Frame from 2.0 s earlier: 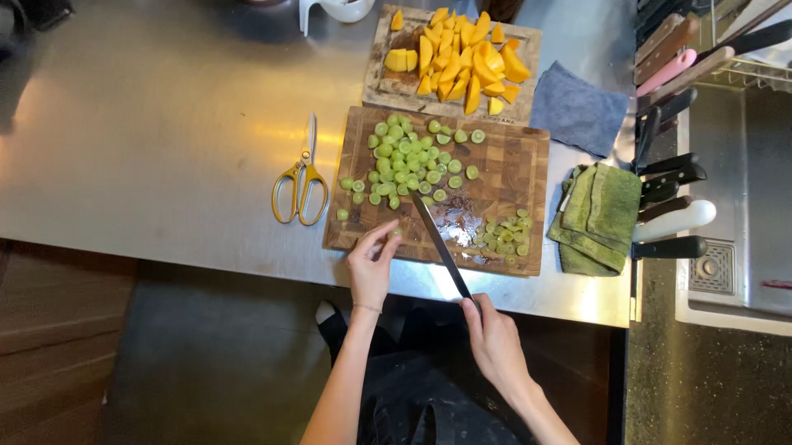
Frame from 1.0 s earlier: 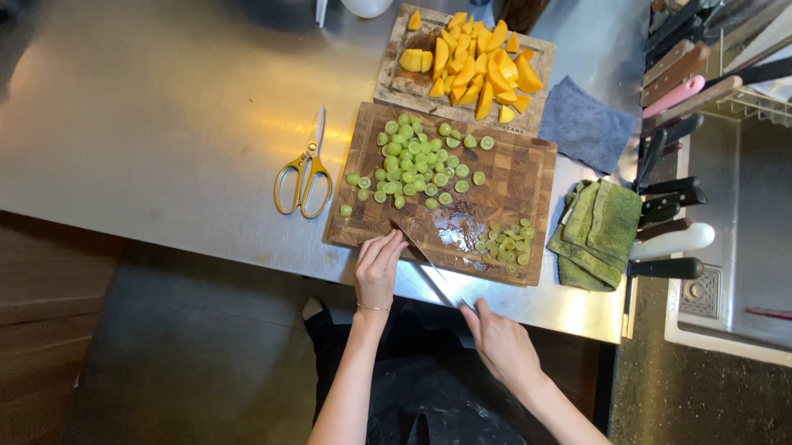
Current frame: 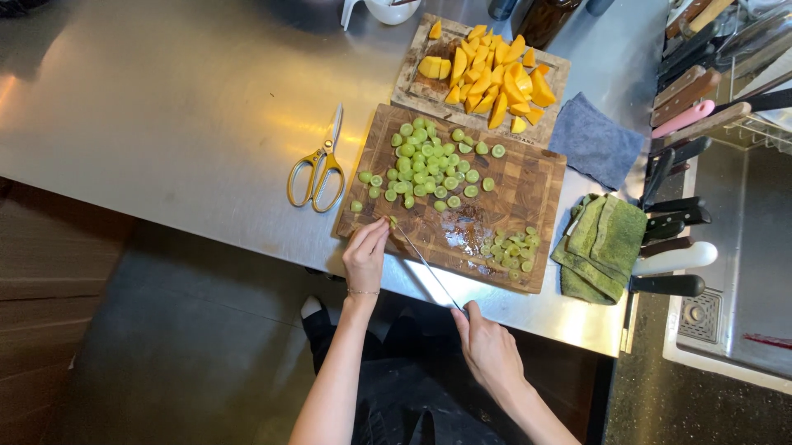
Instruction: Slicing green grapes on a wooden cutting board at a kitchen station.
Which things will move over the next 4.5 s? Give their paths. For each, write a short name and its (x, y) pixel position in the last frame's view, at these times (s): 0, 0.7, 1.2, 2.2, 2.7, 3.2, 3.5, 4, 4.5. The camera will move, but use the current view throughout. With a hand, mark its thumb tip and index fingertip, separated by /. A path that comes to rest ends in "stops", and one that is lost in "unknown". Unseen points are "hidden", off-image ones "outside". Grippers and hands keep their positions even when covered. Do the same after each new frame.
black-handled kitchen knife: (442, 286) (440, 290) (510, 291) (532, 303) (527, 296) (528, 313) outside outside outside
pile of grape trimmings: (512, 250) (512, 250) (512, 250) (520, 269) (506, 262) (490, 371) (480, 442) outside outside
left hand: (388, 233)/(388, 221) (383, 233)/(402, 224) (428, 228)/(431, 204) (536, 259)/(542, 238) (543, 260)/(549, 239) (573, 270)/(581, 251) outside outside outside
right hand: (455, 312)/(471, 318) (458, 312)/(477, 321) (504, 335)/(537, 333) (533, 333)/(512, 330) (521, 323)/(507, 324) (507, 333)/(508, 341) outside outside outside

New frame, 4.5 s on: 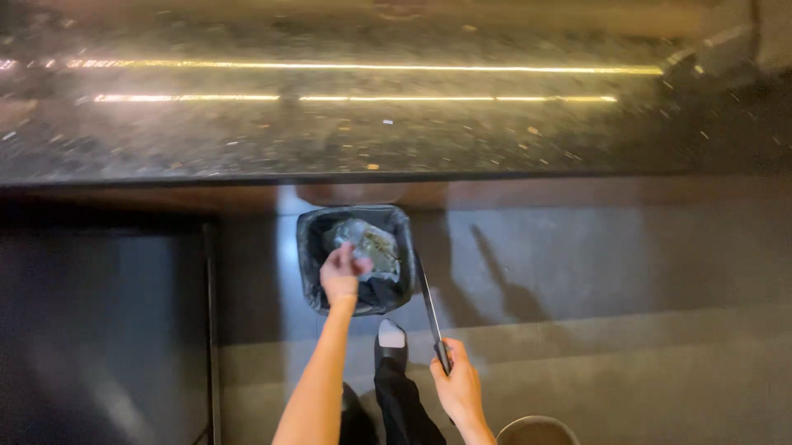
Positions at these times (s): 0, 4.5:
black-handled kitchen knife: (434, 328) outside

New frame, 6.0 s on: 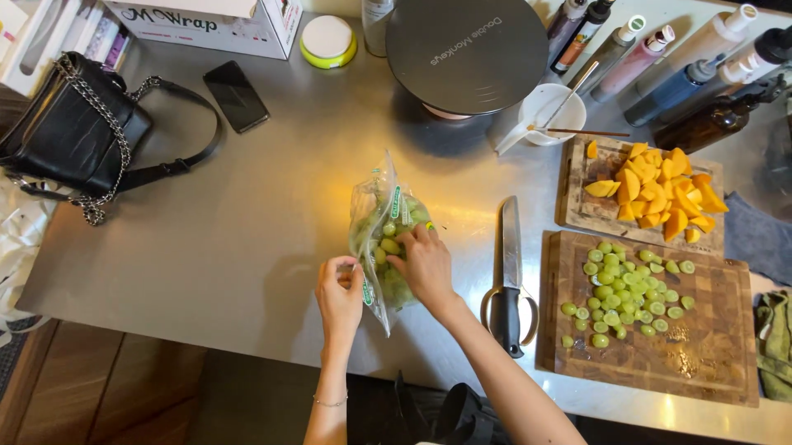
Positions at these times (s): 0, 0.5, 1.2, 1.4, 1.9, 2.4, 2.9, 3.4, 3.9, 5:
clear plastic bag of green grapes: (389, 247) (392, 246) (394, 247) (398, 248) (404, 248) stops
left hand: (361, 269)/(354, 264) (359, 258)/(350, 258) (351, 249)/(357, 243) (381, 248)/(384, 239) (412, 254)/(430, 238) (408, 221)/(414, 223) (367, 233)/(381, 244) (424, 240)/(428, 232) (424, 233)/(423, 229) (396, 257)/(404, 252)
right hand: (391, 261)/(403, 244) (381, 236)/(395, 217) (455, 235)/(453, 229) (493, 274)/(476, 267) (476, 301)/(458, 288) (423, 260)/(435, 264) (414, 256)/(432, 252) (435, 258)/(435, 261) (479, 282)/(487, 267) (406, 248)/(414, 239)

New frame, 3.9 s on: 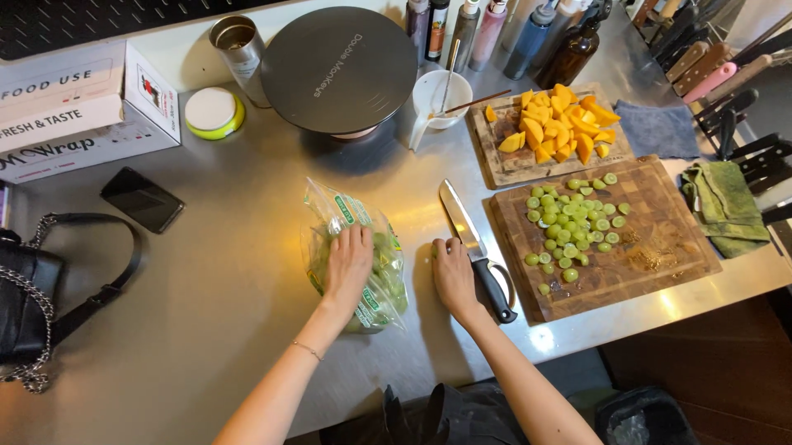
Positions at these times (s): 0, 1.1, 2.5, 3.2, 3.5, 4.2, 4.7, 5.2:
black-handled kitchen knife: (475, 251) (475, 251) (470, 250) (605, 276) (699, 302) (732, 281) outside (724, 284)
green grape: hidden (412, 241) (412, 241) (562, 249) (634, 252) (756, 250) (713, 249) (676, 248)
green grape: hidden hidden (433, 251) (450, 246) stops
left hand: (368, 240)/(365, 237) (346, 275)/(352, 266) (430, 273)/(423, 251) (410, 225)/(408, 221) (621, 265)/(612, 243) (725, 257)/(738, 247) (701, 272)/(706, 250) (686, 258)/(683, 240)
right hand: (437, 261)/(437, 245) (357, 262)/(362, 250) (485, 290)/(494, 275) (608, 321)/(594, 307) (705, 334)/(680, 337) (725, 310)/(702, 328) (767, 312)/(752, 319) (727, 310)/(714, 325)

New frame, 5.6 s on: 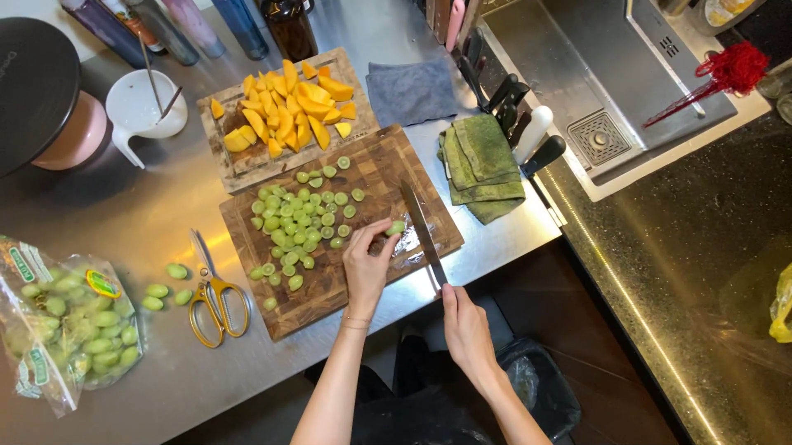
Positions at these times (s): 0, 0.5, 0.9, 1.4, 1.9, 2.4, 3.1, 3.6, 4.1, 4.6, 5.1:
black-handled kitchen knife: (433, 260) (419, 266) (403, 235) (435, 255) (453, 251) (439, 259) (426, 269) (420, 259) (410, 261) (413, 265) (436, 264)
green grape: (396, 227) (395, 231) (395, 229) (378, 235) (369, 237) (377, 237) (396, 223) (386, 221) (385, 226) (394, 232) (381, 218)
small grape end slice: hidden hidden hidden hidden (413, 218) (434, 219) stops
left hand: (399, 238)/(391, 227) (394, 241)/(395, 225) (395, 237)/(396, 225) (380, 245)/(375, 232) (403, 233)/(406, 211) (375, 253)/(376, 226) (393, 235)/(395, 219) (388, 232)/(385, 219) (384, 233)/(384, 221) (370, 234)/(362, 220) (398, 225)/(389, 214)
right hand: (446, 289)/(441, 298) (433, 299)/(441, 309) (412, 264)/(422, 278) (443, 287)/(451, 294) (476, 280)/(452, 296) (458, 296)/(448, 303) (438, 301)/(451, 309) (430, 289)/(442, 301) (423, 293)/(438, 303) (424, 296)/(445, 292) (446, 290)/(476, 274)

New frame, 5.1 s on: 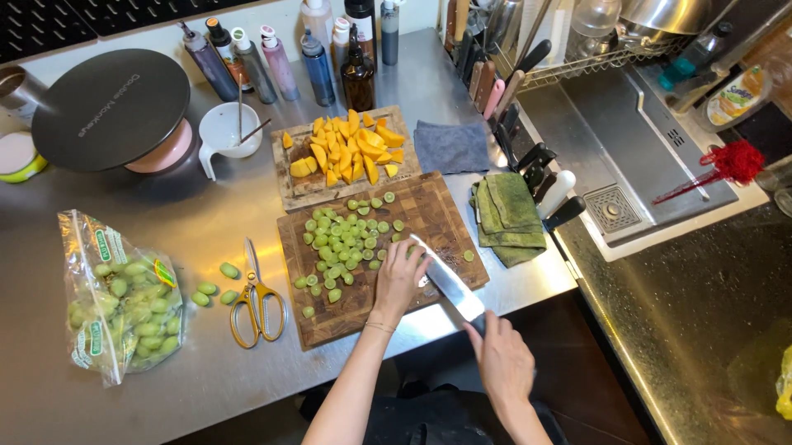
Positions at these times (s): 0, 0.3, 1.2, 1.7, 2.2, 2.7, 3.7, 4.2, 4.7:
black-handled kitchen knife: (460, 298) (491, 287) (464, 297) (465, 293) (452, 260) (455, 273) (456, 302) stops
green grape: (413, 250) (397, 254) stops
green grape: (229, 269) (229, 269) (282, 241) (447, 260) (445, 258) (442, 260) (435, 256) stops
left hand: (428, 259)/(421, 247) (419, 264)/(410, 246) (290, 258)/(278, 242) (443, 271)/(449, 254) (445, 266)/(451, 254) (440, 265)/(443, 251) (430, 265)/(431, 250) (425, 267)/(429, 255) (422, 265)/(423, 253)
right hand: (467, 324)/(497, 312) (492, 321)/(514, 311) (470, 331)/(454, 334) (474, 325)/(478, 339) (456, 285)/(462, 300) (461, 301)/(467, 313) (463, 332)/(473, 352) (467, 336)/(476, 355) (463, 335)/(476, 348)

